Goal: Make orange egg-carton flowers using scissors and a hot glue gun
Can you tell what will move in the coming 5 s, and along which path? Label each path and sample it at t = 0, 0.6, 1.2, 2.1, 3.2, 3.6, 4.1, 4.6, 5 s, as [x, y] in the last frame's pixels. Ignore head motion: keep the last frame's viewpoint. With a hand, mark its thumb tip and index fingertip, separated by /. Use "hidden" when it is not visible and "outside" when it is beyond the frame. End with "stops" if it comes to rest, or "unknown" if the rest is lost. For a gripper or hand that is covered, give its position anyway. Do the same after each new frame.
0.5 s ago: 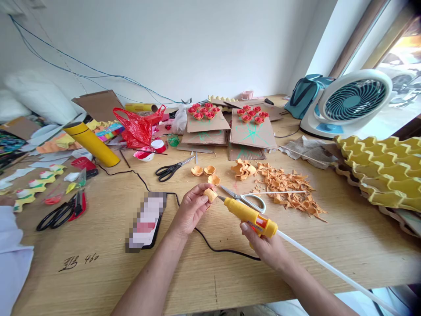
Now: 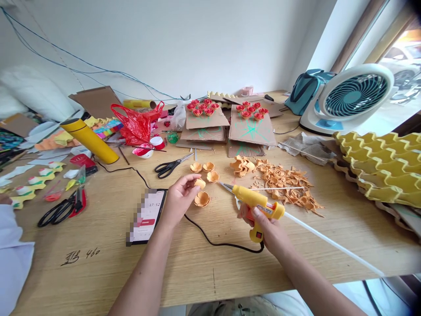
yellow hot glue gun: [257, 205] [259, 201] [260, 202] [259, 202] [257, 200] [254, 199] [255, 199] [249, 196] [248, 197]
small orange egg-carton petal bud: [200, 183] [202, 196] [202, 198] [203, 200] [204, 199] [204, 199] [203, 200] [227, 211] [227, 212]
layered orange egg-carton flower: [202, 199] [202, 199] [202, 199] [202, 199] [202, 199] [202, 199] [201, 201] [225, 209] [225, 211]
left hand: [200, 185]/[201, 176] [200, 199]/[207, 196] [201, 201]/[208, 198] [200, 202]/[208, 201] [201, 201]/[206, 200] [202, 200]/[206, 201] [206, 208]/[207, 189] [233, 222]/[234, 202] [229, 218]/[230, 209]
right hand: [252, 207]/[241, 218] [254, 206]/[246, 215] [256, 207]/[248, 217] [253, 207]/[245, 218] [253, 204]/[245, 213] [251, 203]/[242, 213] [252, 203]/[243, 211] [238, 205]/[238, 203] [237, 207]/[237, 203]

